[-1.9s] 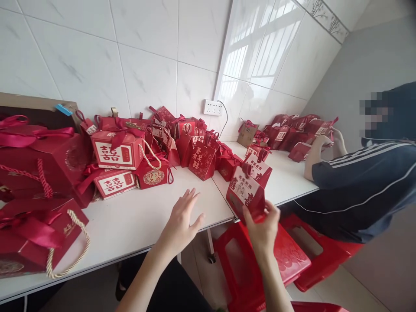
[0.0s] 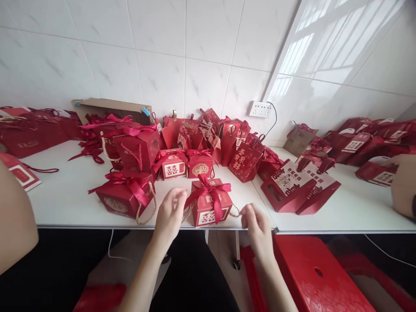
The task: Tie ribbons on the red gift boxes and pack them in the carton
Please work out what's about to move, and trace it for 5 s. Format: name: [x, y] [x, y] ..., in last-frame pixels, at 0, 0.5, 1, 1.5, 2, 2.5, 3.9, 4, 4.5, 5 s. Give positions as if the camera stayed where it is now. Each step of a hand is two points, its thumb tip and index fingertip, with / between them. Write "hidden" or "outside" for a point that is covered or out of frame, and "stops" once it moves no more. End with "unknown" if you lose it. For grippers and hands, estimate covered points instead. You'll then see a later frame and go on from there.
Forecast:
small red gift box with rope handles: [211, 204] [211, 204] [214, 203] [215, 206] [215, 207] [210, 213] [228, 221] [226, 220] [210, 205] [208, 205]
red satin ribbon: [209, 189] [213, 190] [216, 192] [216, 195] [216, 193] [211, 199] [227, 198] [224, 198] [211, 191] [209, 192]
left hand: [184, 192]/[185, 197] [206, 207]/[207, 217] [209, 189]/[211, 184] [212, 189]/[214, 189] [203, 190]/[211, 189] [180, 180]/[184, 183] [230, 192]/[220, 187] [228, 208]/[218, 196] [204, 187]/[199, 186] [203, 186]/[204, 190]
right hand: [244, 203]/[238, 214] [220, 209]/[221, 234] [212, 219]/[217, 234] [225, 211]/[226, 229] [227, 214]/[230, 233] [256, 205]/[258, 222] [230, 183]/[227, 188] [227, 191]/[221, 197] [219, 184]/[215, 188] [211, 186]/[211, 188]

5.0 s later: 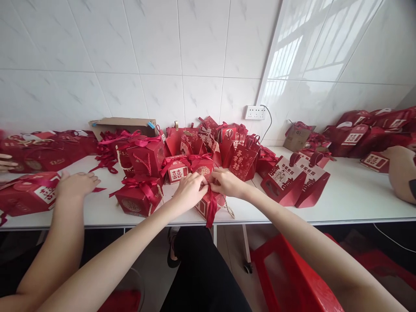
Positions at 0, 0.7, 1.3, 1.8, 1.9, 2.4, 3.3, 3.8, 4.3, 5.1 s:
small red gift box with rope handles: [210, 202] [209, 203] [207, 198] [205, 194] [205, 194] [203, 192] stops
red satin ribbon: [211, 191] [210, 194] [209, 194] [209, 193] [208, 193] [207, 190] [207, 177] [204, 171] [200, 153] [205, 131]
left hand: [205, 186]/[205, 188] [205, 189]/[206, 190] [207, 190]/[205, 192] [202, 195]/[202, 192] [200, 195]/[201, 192] [196, 184]/[198, 183] [175, 167]/[176, 163] [154, 153]/[156, 156] [186, 126]/[190, 135] [209, 128]/[207, 137]
right hand: [212, 185]/[212, 186] [214, 186]/[214, 187] [217, 193]/[214, 193] [215, 199]/[215, 199] [219, 202]/[220, 201] [214, 205]/[217, 206] [260, 166]/[255, 166] [264, 165]/[268, 165] [224, 133]/[222, 142] [205, 129]/[211, 140]

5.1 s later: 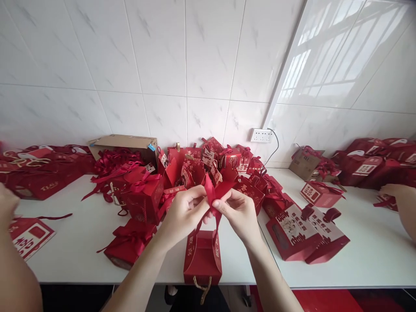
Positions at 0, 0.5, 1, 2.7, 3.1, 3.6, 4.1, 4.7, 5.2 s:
small red gift box with rope handles: [203, 258] [203, 258] [203, 258] [206, 253] [208, 251] [210, 250] [209, 252] [207, 259] [208, 259]
red satin ribbon: [212, 199] [208, 204] [207, 207] [205, 241] [208, 241] [210, 243] [210, 244] [207, 253] [207, 255]
left hand: [216, 200]/[214, 208] [209, 189]/[214, 197] [211, 197]/[217, 201] [151, 234]/[152, 250] [152, 235]/[151, 243] [152, 234]/[149, 228] [198, 244]/[192, 253] [190, 254]/[178, 269] [188, 254]/[176, 270]
right hand: [212, 200]/[218, 209] [214, 208]/[214, 212] [214, 214]/[214, 215] [262, 238]/[276, 231] [266, 246]/[279, 237] [267, 256]/[278, 245] [226, 242]/[230, 259] [224, 253]/[234, 260] [228, 254]/[239, 261]

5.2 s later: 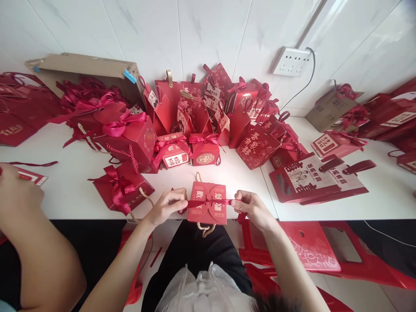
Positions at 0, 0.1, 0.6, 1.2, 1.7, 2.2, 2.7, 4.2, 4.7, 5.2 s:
small red gift box with rope handles: [208, 204] [208, 204] [206, 205] [207, 210] [206, 210] [206, 214] [206, 210] stops
left hand: [188, 201]/[177, 214] [188, 201]/[177, 214] [186, 202]/[175, 216] [192, 206]/[183, 213] [190, 199]/[194, 201] [205, 198]/[209, 199] [205, 185]/[202, 187] [209, 182]/[214, 182] [202, 188]/[202, 188] [210, 198]/[210, 195]
right hand: [230, 202]/[240, 206] [230, 201]/[239, 206] [227, 203]/[230, 208] [209, 201]/[202, 203] [210, 196]/[206, 194] [208, 197]/[203, 197] [209, 199]/[214, 199] [208, 195]/[207, 194] [209, 195]/[214, 195] [212, 195]/[213, 195]

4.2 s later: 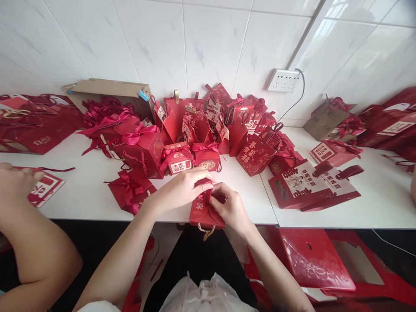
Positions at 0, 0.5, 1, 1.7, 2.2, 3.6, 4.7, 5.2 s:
red satin ribbon: [208, 195] [206, 196] [209, 198] [212, 196] [209, 196] [210, 196] [210, 202] [211, 203]
left hand: [209, 183]/[214, 184] [204, 190]/[204, 191] [210, 199]/[211, 197] [210, 191]/[206, 196] [207, 190]/[204, 194] [207, 188]/[206, 196] [194, 199]/[193, 208] [202, 199]/[196, 206]
right hand: [209, 196]/[208, 195] [210, 196]/[215, 197] [213, 196]/[214, 197] [216, 195]/[216, 195] [212, 203]/[212, 203] [214, 203]/[212, 204] [234, 207]/[226, 210] [227, 204]/[236, 227]

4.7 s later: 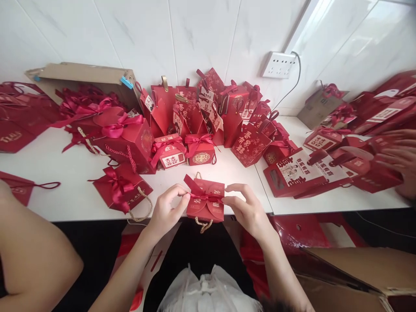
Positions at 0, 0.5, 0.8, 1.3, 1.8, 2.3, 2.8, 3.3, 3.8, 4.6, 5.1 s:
left hand: [188, 194]/[187, 202] [196, 193]/[190, 201] [196, 196]/[190, 204] [196, 197]/[187, 209] [196, 200]/[186, 205] [194, 199]/[186, 204] [191, 201]/[196, 199] [204, 195]/[210, 198] [207, 196]/[210, 198] stops
right hand: [230, 200]/[221, 202] [223, 197]/[232, 219] [217, 196]/[229, 216] [218, 199]/[222, 206] [225, 194]/[227, 202] [226, 191]/[230, 188] [202, 185]/[203, 188] [203, 176]/[205, 181] [229, 197]/[232, 208] [209, 167]/[213, 172] [195, 175]/[199, 179]

